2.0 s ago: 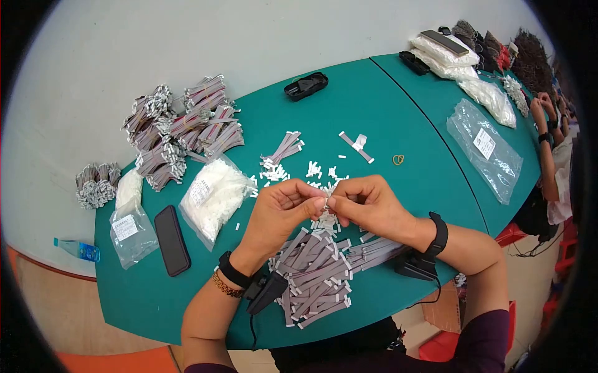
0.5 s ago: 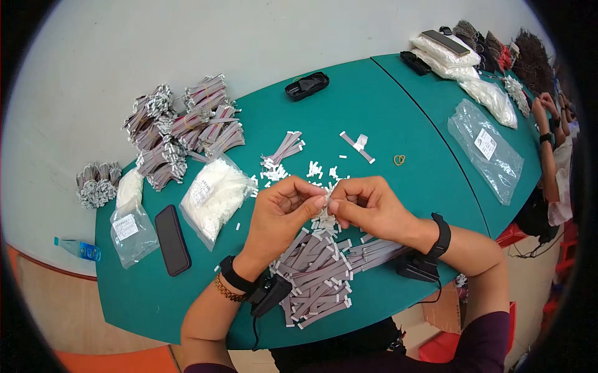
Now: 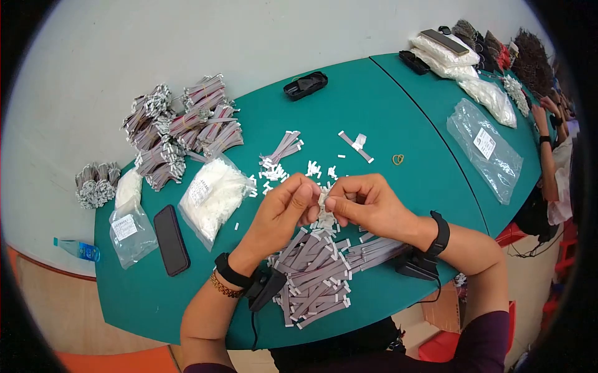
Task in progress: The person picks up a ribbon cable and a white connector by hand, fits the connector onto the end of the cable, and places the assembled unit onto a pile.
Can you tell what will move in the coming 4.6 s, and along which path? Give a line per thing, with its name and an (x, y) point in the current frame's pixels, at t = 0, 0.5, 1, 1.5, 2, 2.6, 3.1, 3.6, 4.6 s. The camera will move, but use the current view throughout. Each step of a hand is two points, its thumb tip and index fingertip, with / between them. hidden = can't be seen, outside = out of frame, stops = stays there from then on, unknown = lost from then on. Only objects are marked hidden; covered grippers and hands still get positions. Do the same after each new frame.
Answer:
grey ribbon cable: (330, 199) (329, 202) (327, 203) (328, 206) (323, 205) (327, 208) (320, 203) (321, 186) (334, 211)
small white connector: (321, 199) (322, 204) (319, 204) (322, 207) (317, 206) (322, 208) (313, 202) (323, 214) (344, 236)
left hand: (309, 186)/(317, 203) (321, 199)/(314, 212) (318, 195)/(316, 212) (322, 201)/(314, 217) (315, 197)/(308, 217) (321, 202)/(314, 221) (309, 193)/(303, 212) (306, 192)/(303, 195) (320, 196)/(323, 190)
right hand: (330, 203)/(337, 215) (328, 208)/(337, 221) (327, 207)/(333, 220) (326, 210)/(332, 224) (325, 210)/(332, 226) (326, 215)/(334, 231) (323, 206)/(333, 223) (335, 179)/(341, 186) (330, 199)/(325, 207)

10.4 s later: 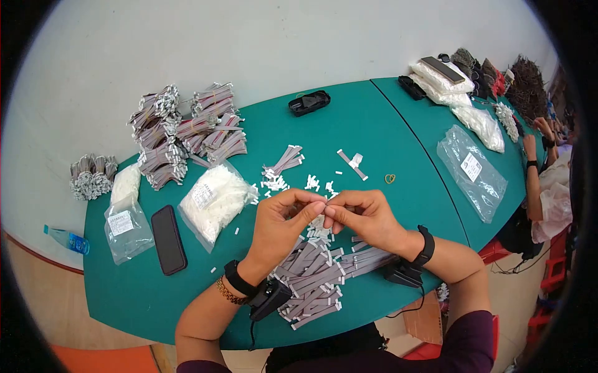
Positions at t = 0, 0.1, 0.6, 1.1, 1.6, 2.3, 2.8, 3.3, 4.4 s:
small white connector: hidden hidden hidden hidden (306, 208) (310, 202) (322, 214) stops
left hand: (320, 208)/(321, 202) (320, 207)/(320, 203) (320, 204)/(322, 204) (301, 221)/(301, 210) (305, 216)/(303, 208) (309, 208)/(309, 196) (313, 212)/(321, 207) (314, 211)/(323, 206) (316, 212)/(325, 207)
right hand: (331, 209)/(325, 216) (330, 210)/(324, 217) (330, 210)/(325, 218) (330, 207)/(325, 215) (331, 206)/(326, 214) (333, 207)/(327, 214) (333, 219)/(329, 224) stops

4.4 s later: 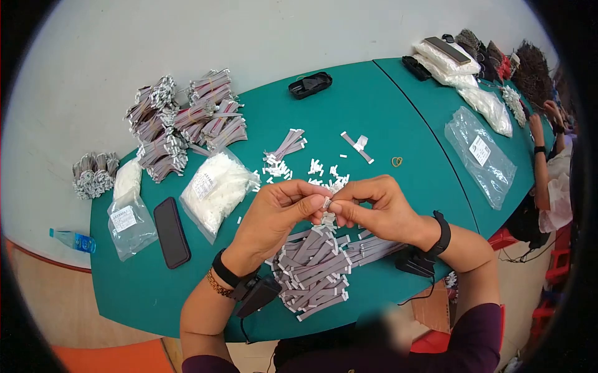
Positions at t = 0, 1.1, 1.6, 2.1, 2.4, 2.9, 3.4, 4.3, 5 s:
small white connector: (326, 203) (329, 202) (331, 199) (330, 202) (330, 195) (328, 206) (325, 204) (324, 201) (315, 199)
left hand: (319, 199)/(329, 194) (324, 202)/(329, 196) (326, 202)/(328, 194) (326, 200)/(329, 195) (321, 190)/(327, 192) (329, 199)/(319, 218) (325, 197)/(312, 216) (322, 194)/(314, 215) (313, 188)/(305, 210)

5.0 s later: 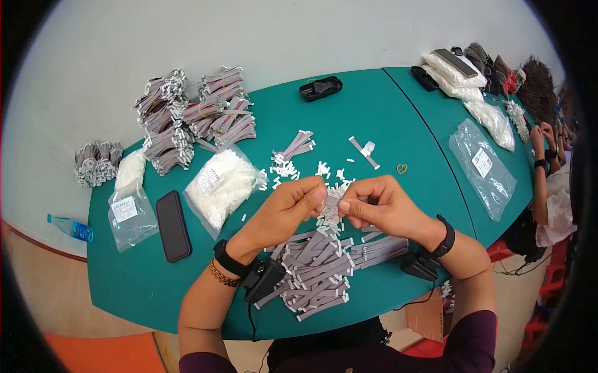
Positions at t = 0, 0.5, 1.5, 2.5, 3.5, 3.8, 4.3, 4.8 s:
grey ribbon cable: hidden hidden (373, 230) (349, 201) (339, 199) stops
left hand: (325, 189)/(314, 210) (312, 177)/(309, 199) (319, 196)/(313, 201) (311, 210)/(302, 207) (327, 186)/(326, 184) (326, 187)/(324, 185) stops
right hand: (342, 205)/(348, 219) (340, 208)/(338, 215) (377, 229)/(378, 223) (335, 188)/(336, 193) stops

